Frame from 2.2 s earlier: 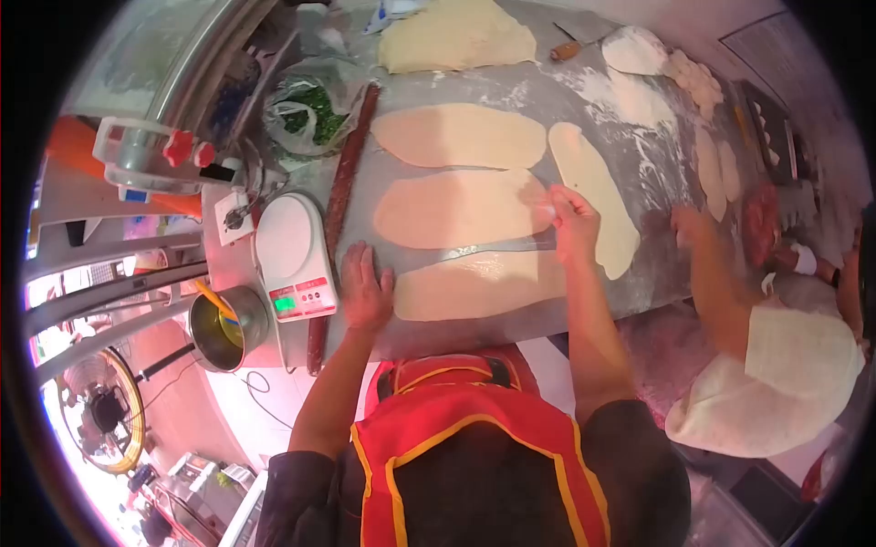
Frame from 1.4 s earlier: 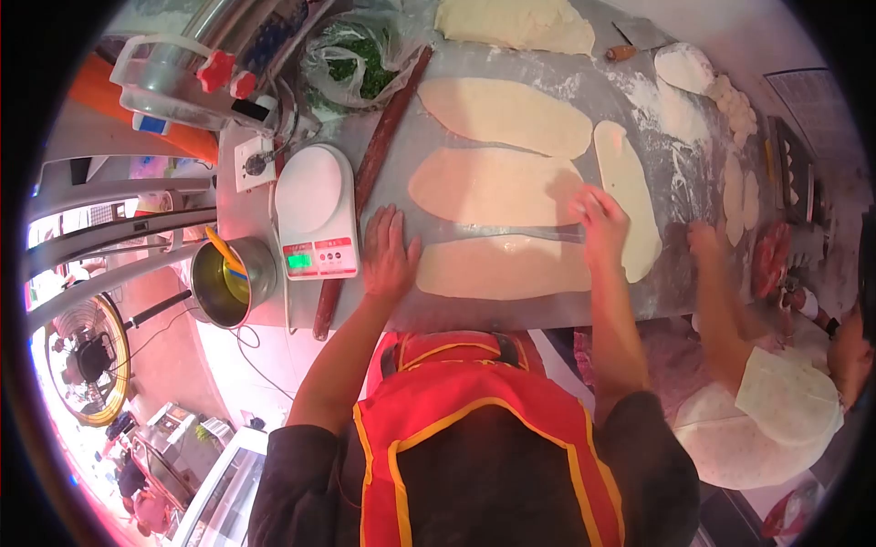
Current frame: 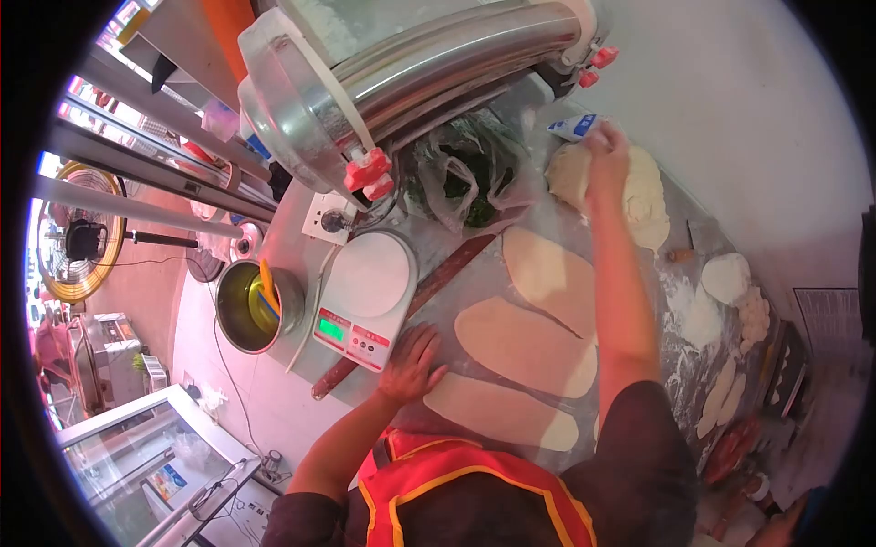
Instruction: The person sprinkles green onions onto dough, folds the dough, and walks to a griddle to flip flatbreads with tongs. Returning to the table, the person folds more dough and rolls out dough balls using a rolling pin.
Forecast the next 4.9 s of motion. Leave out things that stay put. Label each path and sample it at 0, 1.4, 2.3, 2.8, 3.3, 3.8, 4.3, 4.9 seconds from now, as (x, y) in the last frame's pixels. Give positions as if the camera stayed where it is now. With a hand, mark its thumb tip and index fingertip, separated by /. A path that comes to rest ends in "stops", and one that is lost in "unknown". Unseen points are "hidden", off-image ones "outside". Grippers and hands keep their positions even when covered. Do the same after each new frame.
handful of chopped green onions: hidden (466, 168) (545, 258) (513, 323) (527, 362) (486, 410) (624, 389) (638, 392)
right hand: (590, 131)/(593, 125) (457, 178)/(457, 167) (544, 260)/(549, 255) (509, 331)/(516, 320) (512, 362)/(519, 356) (489, 401)/(493, 396) (638, 373)/(635, 370) (647, 382)/(648, 376)

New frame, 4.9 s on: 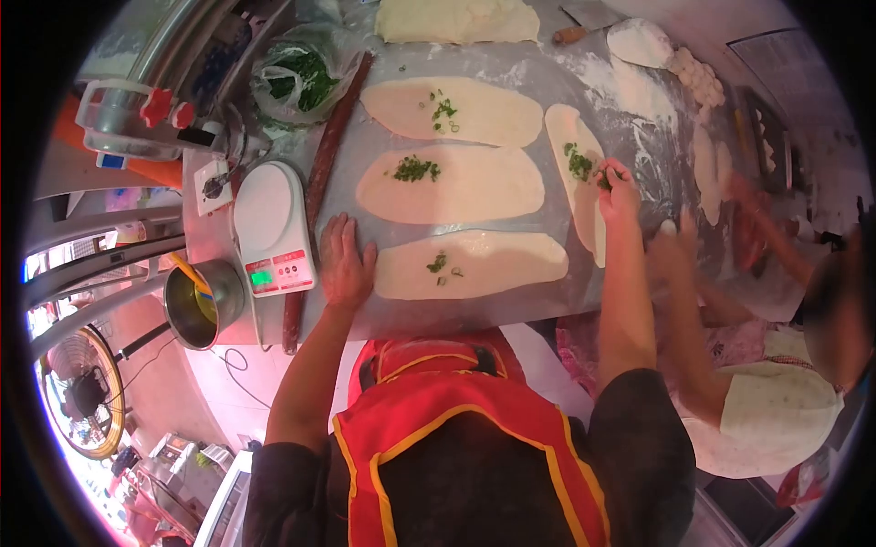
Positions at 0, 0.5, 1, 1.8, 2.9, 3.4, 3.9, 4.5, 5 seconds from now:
handful of chopped green onions: (605, 181) (488, 260) (497, 182) (364, 57) hidden hidden hidden hidden hidden
right hand: (608, 165)/(606, 159) (487, 255)/(479, 248) (494, 167)/(487, 157) (352, 38)/(345, 38) (457, 226)/(462, 189) (443, 159)/(456, 125) (476, 143)/(491, 111) (418, 306)/(430, 269) (458, 276)/(471, 252)

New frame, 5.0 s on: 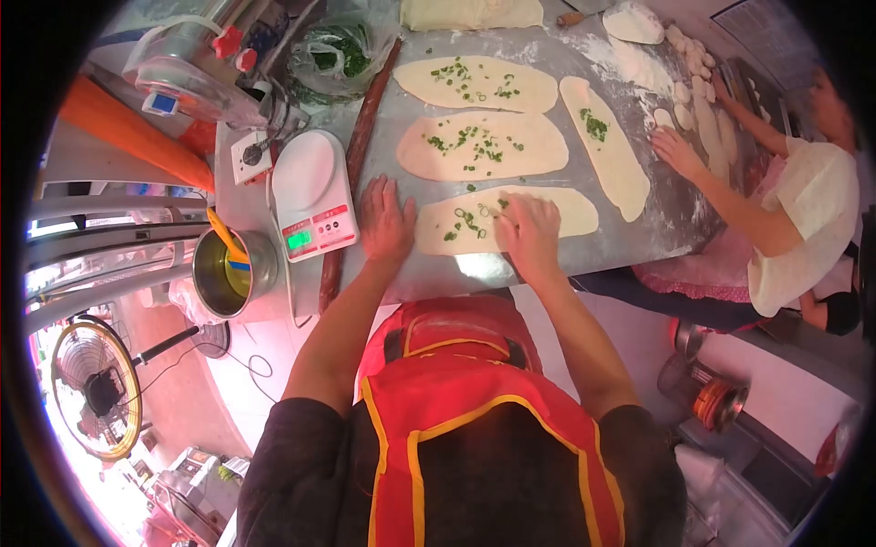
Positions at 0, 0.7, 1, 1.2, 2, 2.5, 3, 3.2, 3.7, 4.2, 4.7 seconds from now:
flat oval dough sheet: (501, 220) (501, 220) (500, 221) (500, 220) (525, 214) (535, 214) (551, 209) (552, 209) (538, 209) stops
left hand: (411, 202)/(391, 182) (411, 201)/(396, 179) (425, 237)/(407, 224) (431, 236)/(415, 234) (481, 234)/(478, 197) (480, 214)/(482, 221) (538, 231)/(544, 204) (541, 235)/(549, 203) (522, 221)/(521, 200) (505, 218)/(499, 209) (531, 221)/(514, 206)
right hand: (498, 222)/(510, 197) (545, 212)/(543, 201) (530, 226)/(528, 197) (524, 234)/(521, 205) (486, 250)/(493, 206) (501, 235)/(496, 214) (556, 220)/(560, 200) (579, 216)/(587, 202) (545, 214)/(551, 208) (512, 216)/(524, 178) (543, 219)/(551, 204)

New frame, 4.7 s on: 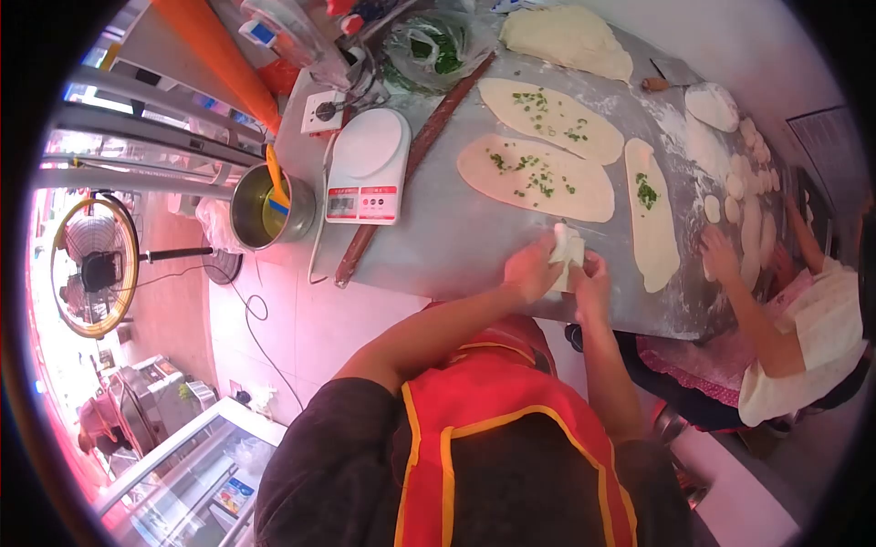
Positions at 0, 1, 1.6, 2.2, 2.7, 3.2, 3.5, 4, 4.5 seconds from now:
flat oval dough sheet: (565, 257) (406, 237) (437, 223) stops
flat oval dough sheet: (537, 178) (537, 178) (541, 181) (557, 184) (556, 185) (573, 183) (574, 185) (572, 180) (562, 203)
left hand: (559, 261)/(549, 242) (456, 224)/(447, 199) (493, 155)/(481, 153) (523, 181)/(528, 151) (518, 173)/(505, 178) (561, 183)/(561, 160) (564, 198)/(569, 169) (571, 188)/(571, 171) (560, 203)/(542, 188)
right hand: (571, 263)/(582, 252) (561, 220)/(568, 212) (570, 200)/(573, 181) (520, 206)/(539, 168) (544, 175)/(547, 160) (580, 182)/(584, 174) (601, 193)/(614, 180) (580, 186)/(581, 178) (565, 214)/(578, 197)

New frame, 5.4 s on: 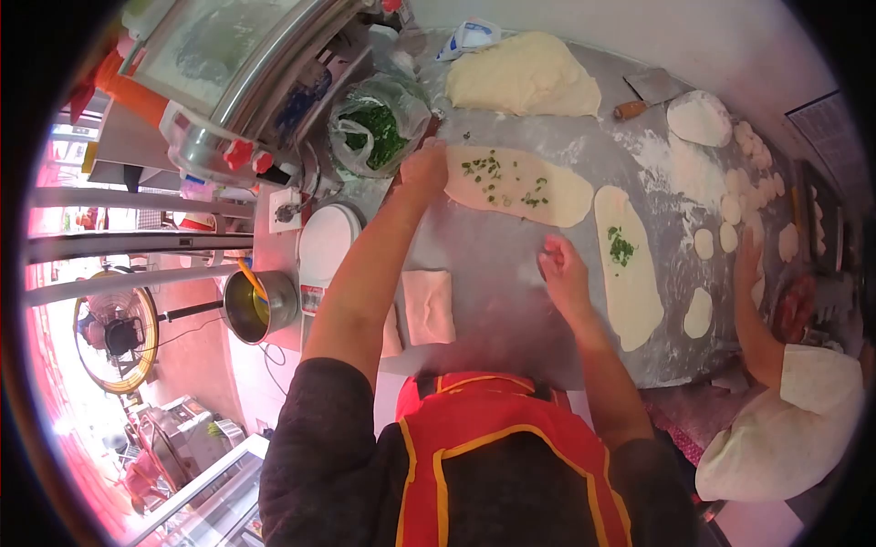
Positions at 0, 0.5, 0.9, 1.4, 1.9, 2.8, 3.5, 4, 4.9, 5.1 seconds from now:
flat oval dough sheet: (515, 185) (523, 182) (533, 181) (525, 178) (525, 178) (521, 183) (531, 184) (545, 182) stops
left hand: (439, 160)/(442, 151) (480, 155)/(466, 158) (488, 173)/(487, 166) (467, 134)/(463, 130) (513, 179)/(515, 175) (479, 173)/(463, 168) (479, 169)/(469, 165) (519, 166)/(506, 160) (468, 190)/(463, 169) (430, 206)/(415, 186)
right hand: (544, 257)/(549, 240) (540, 240)/(544, 223) (501, 202)/(506, 172) (519, 197)/(520, 172) (556, 207)/(552, 184) (518, 163)/(503, 152) (520, 148)/(498, 157) (539, 165)/(527, 165) (526, 194)/(541, 159) (515, 198)/(535, 164)

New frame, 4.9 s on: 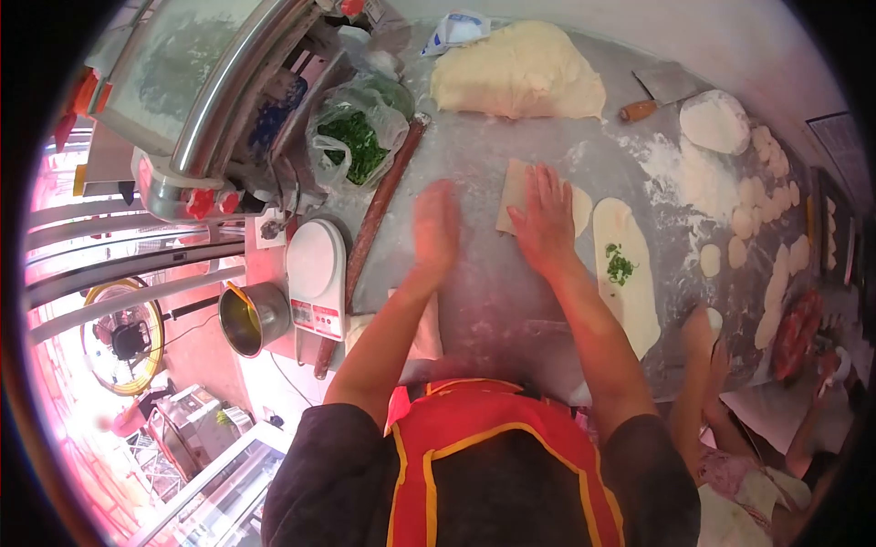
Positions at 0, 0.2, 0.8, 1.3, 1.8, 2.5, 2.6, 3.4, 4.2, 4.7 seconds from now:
flat oval dough sheet: (539, 201) (539, 201) (540, 202) (540, 202) (542, 204) (532, 201) (530, 201) (440, 214) (454, 172) (462, 175)
left hand: (453, 207)/(447, 184) (414, 223)/(397, 201) (475, 217)/(454, 186) (525, 237)/(526, 205) (517, 205)/(500, 202) (534, 206)/(507, 189) (533, 205)/(508, 187) (431, 222)/(417, 207) (442, 206)/(433, 183) (503, 258)/(509, 243)
right hand: (516, 211)/(533, 173) (505, 214)/(527, 176) (548, 240)/(567, 204) (559, 248)/(582, 214) (583, 207)/(589, 199) (549, 185)/(558, 163) (543, 185)/(553, 164) (452, 205)/(459, 184) (512, 241)/(514, 226) (605, 264)/(607, 255)

